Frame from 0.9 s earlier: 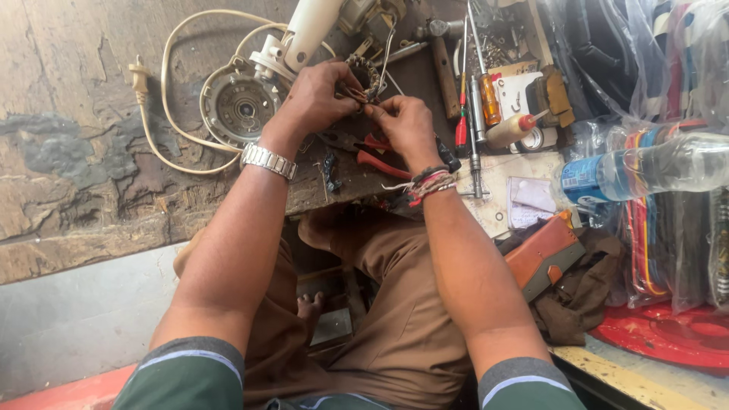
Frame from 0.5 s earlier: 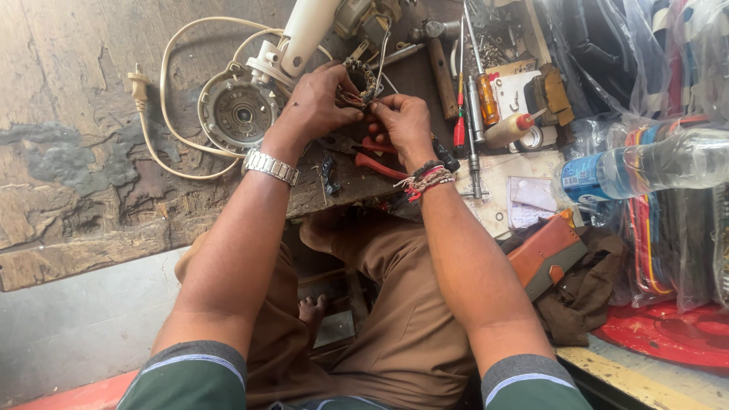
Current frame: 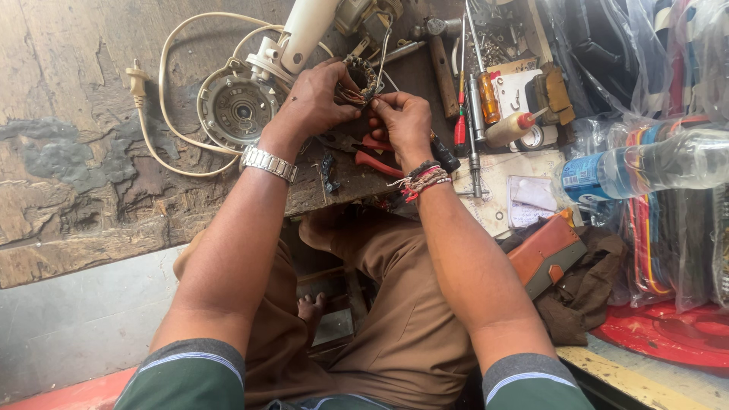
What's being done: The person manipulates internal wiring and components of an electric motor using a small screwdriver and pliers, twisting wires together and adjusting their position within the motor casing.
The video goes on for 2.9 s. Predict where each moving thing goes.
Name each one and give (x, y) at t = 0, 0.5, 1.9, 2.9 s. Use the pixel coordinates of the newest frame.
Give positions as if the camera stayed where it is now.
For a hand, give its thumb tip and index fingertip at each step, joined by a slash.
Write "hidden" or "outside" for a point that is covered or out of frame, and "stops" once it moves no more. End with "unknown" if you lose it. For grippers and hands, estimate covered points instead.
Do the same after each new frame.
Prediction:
left hand: (355, 113)/(351, 92) (354, 114)/(351, 90) (364, 80)/(352, 84) (364, 84)/(351, 83)

